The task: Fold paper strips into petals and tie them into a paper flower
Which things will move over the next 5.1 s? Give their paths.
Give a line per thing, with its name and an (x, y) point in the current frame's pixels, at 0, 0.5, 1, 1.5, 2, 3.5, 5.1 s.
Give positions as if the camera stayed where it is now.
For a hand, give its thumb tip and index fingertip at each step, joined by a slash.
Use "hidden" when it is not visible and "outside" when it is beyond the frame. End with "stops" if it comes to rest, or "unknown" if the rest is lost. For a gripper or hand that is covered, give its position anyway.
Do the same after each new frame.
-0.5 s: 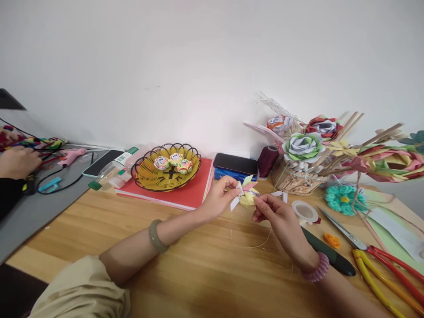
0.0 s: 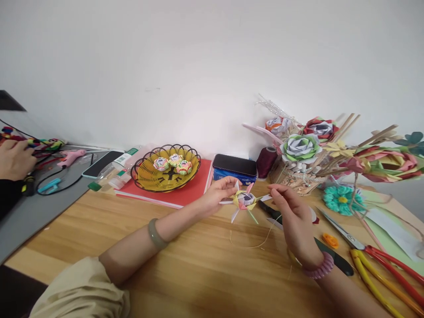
pastel folded paper-strip flower: (244, 201) (246, 211) (248, 211) (249, 211) (250, 212) (247, 214) (254, 236)
left hand: (242, 190)/(238, 188) (247, 201)/(244, 198) (249, 206)/(255, 199) (249, 207)/(255, 200) (249, 209)/(254, 202) (247, 213)/(246, 212) (264, 240)/(258, 244)
right hand: (272, 191)/(266, 190) (252, 202)/(247, 201) (254, 206)/(250, 200) (255, 208)/(250, 201) (256, 209)/(252, 201) (251, 213)/(249, 211) unknown

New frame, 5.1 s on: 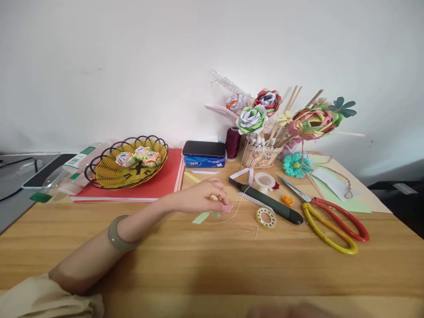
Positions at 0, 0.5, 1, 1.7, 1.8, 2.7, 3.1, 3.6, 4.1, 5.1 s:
pastel folded paper-strip flower: (215, 207) (205, 196) stops
clear tape roll with white perforated core: (266, 217) (264, 217) (266, 207) (246, 212) (246, 214) (249, 220) (246, 226) (243, 233) (245, 240) (244, 243)
left hand: (229, 210)/(226, 214) (237, 213)/(242, 216) unknown

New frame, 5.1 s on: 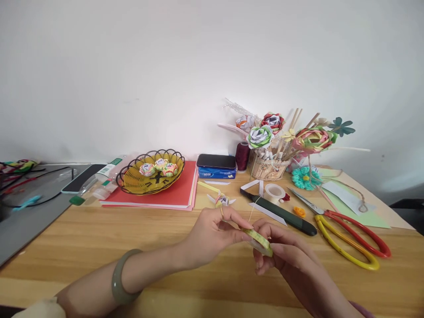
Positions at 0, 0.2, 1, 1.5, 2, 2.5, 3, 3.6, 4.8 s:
clear tape roll with white perforated core: (259, 242) (261, 243) (263, 248) (263, 249) (260, 250) (258, 250) (260, 251) (257, 242) (248, 221)
left hand: (254, 237)/(251, 232) (254, 237)/(250, 232) (255, 240)/(252, 235) (257, 242)/(252, 237) (255, 241)/(251, 237) (254, 241)/(249, 238) (255, 245)/(250, 243) (248, 233)/(254, 228) (245, 228)/(244, 227)
right hand: (266, 242)/(264, 253) (266, 241)/(266, 253) (266, 241)/(269, 261) (267, 247)/(271, 263) (261, 248)/(266, 263) (260, 251)/(263, 262) (258, 250)/(266, 264) (270, 238)/(258, 254) (276, 227)/(268, 219)

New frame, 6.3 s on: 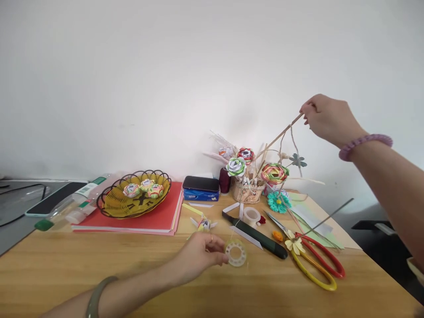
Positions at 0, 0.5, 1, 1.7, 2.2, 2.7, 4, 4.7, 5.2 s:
clear tape roll with white perforated core: (236, 254) (235, 249) (232, 245) (231, 246) (231, 253) (230, 255) (229, 254) (227, 234) (224, 222)
pale yellow flower on thin stem: (294, 243) (294, 243) (294, 243) (294, 243) (301, 231) hidden (268, 154) (306, 212) (306, 212)
long wooden stick with twine: (280, 136) (276, 144) (270, 149) hidden hidden hidden hidden hidden hidden
left hand: (232, 261)/(230, 258) (230, 256)/(230, 254) (227, 251)/(228, 250) (226, 251)/(224, 240) (227, 258)/(224, 247) (225, 259)/(223, 249) (224, 260)/(223, 248) (226, 239)/(222, 231) (219, 227)/(214, 223)
right hand: (302, 113)/(295, 116) (288, 123)/(286, 130) (270, 132)/(271, 131) unknown

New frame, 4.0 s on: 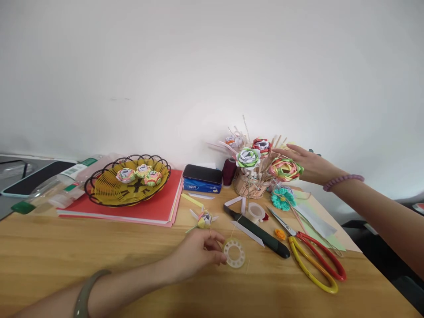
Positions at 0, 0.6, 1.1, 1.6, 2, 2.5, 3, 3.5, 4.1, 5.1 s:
pastel folded paper-strip flower: (205, 219) (205, 219) (205, 219) (205, 219) hidden hidden hidden hidden (204, 217) (215, 208)
clear tape roll with white perforated core: (234, 254) (234, 233) (230, 220) (230, 212) (228, 213) (235, 237) (239, 245) (241, 250) (236, 226) (250, 215)
pale yellow flower on thin stem: (284, 147) (319, 213) stops
left hand: (229, 261)/(226, 245) (233, 239)/(227, 228) (225, 225)/(219, 219) (219, 218)/(222, 221) (218, 223)/(220, 230) (217, 233)/(216, 240) (218, 232)/(213, 238) (221, 234)/(220, 235) (211, 227)/(206, 203) (214, 217)/(216, 202)
right hand: (292, 154)/(285, 161) (323, 206)/(365, 189) (230, 218)/(229, 211) (231, 211)/(231, 201) (225, 205)/(221, 201) (222, 222)/(219, 227) (223, 235)/(222, 240) (227, 232)/(230, 246) (227, 212)/(227, 221) (242, 200)/(239, 207)

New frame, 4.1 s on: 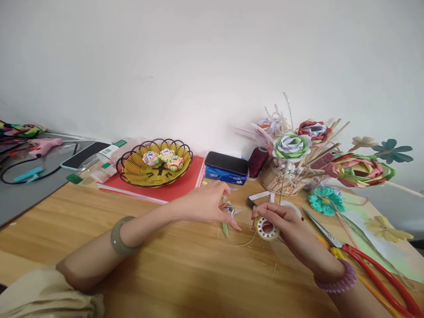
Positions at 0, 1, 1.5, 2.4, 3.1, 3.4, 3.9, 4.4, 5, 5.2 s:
pastel folded paper-strip flower: (227, 210) (241, 203) (242, 211) (254, 208) (249, 200) (246, 201) (244, 217) (244, 205) (242, 224) (245, 216)
clear tape roll with white perforated core: (267, 227) (288, 218) (277, 221) (283, 229) (296, 214) (284, 214) (274, 223) (286, 223) (279, 224) (290, 215)
left hand: (235, 223)/(230, 195) (240, 213)/(243, 197) (233, 215)/(241, 211) (237, 194)/(243, 189) (250, 211)/(250, 189) (244, 211)/(244, 192) (239, 226)/(235, 227) (232, 189)/(232, 191) (241, 223)/(254, 211) (240, 222)/(250, 207)
right hand: (256, 209)/(254, 219) (279, 199)/(273, 207) (267, 211)/(260, 209) (268, 222)/(270, 217) (286, 210)/(284, 202) (279, 204)/(273, 202) (256, 223)/(259, 212) (266, 217)/(269, 211) (264, 219)/(262, 214) (273, 208)/(276, 203)

